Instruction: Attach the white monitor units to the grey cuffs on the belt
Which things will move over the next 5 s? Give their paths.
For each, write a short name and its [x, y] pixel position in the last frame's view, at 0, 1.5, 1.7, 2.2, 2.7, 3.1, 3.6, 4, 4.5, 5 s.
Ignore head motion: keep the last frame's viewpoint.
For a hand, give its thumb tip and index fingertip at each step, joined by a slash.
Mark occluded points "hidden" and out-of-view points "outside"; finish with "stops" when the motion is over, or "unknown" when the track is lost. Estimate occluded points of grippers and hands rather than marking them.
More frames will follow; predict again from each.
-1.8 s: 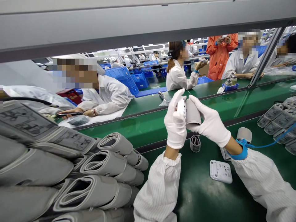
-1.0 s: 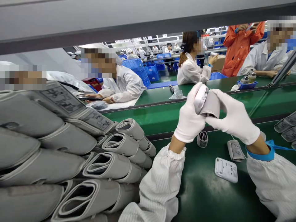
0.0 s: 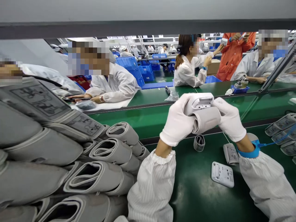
white monitor unit: [200, 102] [178, 105] [168, 102] [164, 106] [161, 109] stops
grey rolled cuff: [206, 120] [178, 124] [173, 115] [166, 114] [162, 114] stops
white monitor unit: [222, 174] [222, 174] [222, 174] [222, 174] [222, 174] [218, 177] [212, 123] [176, 112] [188, 116] [188, 109]
grey rolled cuff: [199, 143] [199, 143] [199, 143] [199, 143] [199, 143] [199, 143] [199, 143] [199, 143] [208, 106] [197, 107]
left hand: [201, 110]/[203, 99] [198, 106]/[200, 106] [186, 106]/[186, 104] [175, 113]/[173, 109] [190, 126]/[189, 120] [204, 137]/[204, 124] unknown
right hand: [205, 111]/[202, 101] [207, 111]/[209, 98] [198, 104]/[193, 105] unknown

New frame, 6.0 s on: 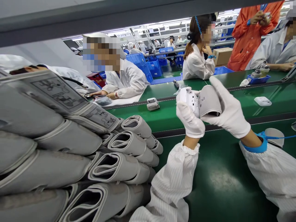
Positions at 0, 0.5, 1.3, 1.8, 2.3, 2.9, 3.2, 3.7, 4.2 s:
white monitor unit: [195, 101] [191, 101] [198, 92] [205, 98] [205, 95] [201, 87] [201, 92] [208, 100] [200, 97]
grey rolled cuff: [210, 102] [207, 106] [212, 102] [217, 102] [217, 100] [207, 108] [204, 116] [208, 122] [201, 113]
right hand: [198, 117]/[210, 75] [197, 118]/[203, 84] [201, 117]/[205, 82] [211, 113]/[211, 84] [212, 113]/[209, 85] [220, 98]/[214, 86] [221, 108]/[214, 89] [214, 111]/[208, 101] [206, 108]/[200, 100]

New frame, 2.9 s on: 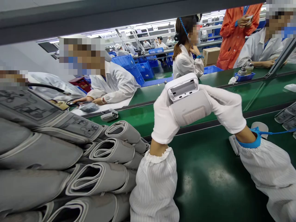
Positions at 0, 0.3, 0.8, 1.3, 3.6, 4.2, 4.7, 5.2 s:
white monitor unit: [183, 88] [181, 93] [191, 101] [185, 98] [189, 92] stops
grey rolled cuff: [191, 108] [186, 117] [191, 122] [188, 113] [191, 97] stops
white monitor unit: [291, 88] [291, 88] [291, 88] [291, 88] hidden hidden [192, 114] [190, 116]
left hand: [177, 87]/[184, 83] [180, 95]/[185, 88] [196, 107]/[195, 98] [192, 104]/[193, 95] [197, 110]/[195, 113] [214, 114]/[212, 122] [194, 108]/[197, 107] [188, 106]/[194, 107]
right hand: [203, 98]/[197, 86] [203, 107]/[195, 89] [199, 110]/[192, 101] [193, 108]/[187, 100] [231, 94]/[236, 90] unknown

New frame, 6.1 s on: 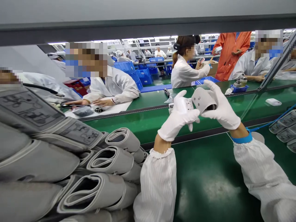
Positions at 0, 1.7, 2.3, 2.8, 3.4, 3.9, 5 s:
white monitor unit: hidden hidden hidden hidden hidden [193, 108] [182, 108]
grey rolled cuff: [203, 101] [194, 108] [203, 107] [211, 119] [208, 122] [194, 116] [183, 115]
left hand: [201, 110]/[188, 90] [202, 113]/[196, 105] [195, 112]/[187, 93] [194, 104]/[192, 99] [188, 106]/[188, 106] [185, 111]/[185, 107] [192, 120]/[190, 117]
right hand: [198, 117]/[202, 83] [190, 119]/[187, 97] [193, 121]/[191, 103] [199, 111]/[193, 98] [190, 117]/[189, 105] [191, 113]/[188, 115] unknown

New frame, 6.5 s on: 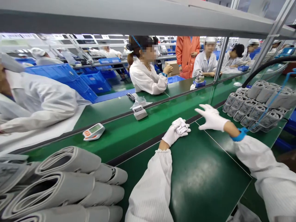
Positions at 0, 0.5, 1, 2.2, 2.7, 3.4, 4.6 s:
white monitor unit: [181, 128] [170, 118] [134, 109] hidden [152, 102] [149, 98] [148, 103]
grey rolled cuff: [208, 114] [197, 103] [161, 92] [156, 108] [163, 100] [157, 111] [151, 118]
left hand: [181, 122]/[186, 121] [175, 118]/[173, 111] [111, 89]/[151, 106] unknown
right hand: [200, 129]/[195, 111] [198, 109]/[192, 96] [166, 110]/[157, 80] [162, 118]/[149, 95] [163, 116]/[156, 91] [164, 101]/[157, 92] [164, 111]/[156, 97]

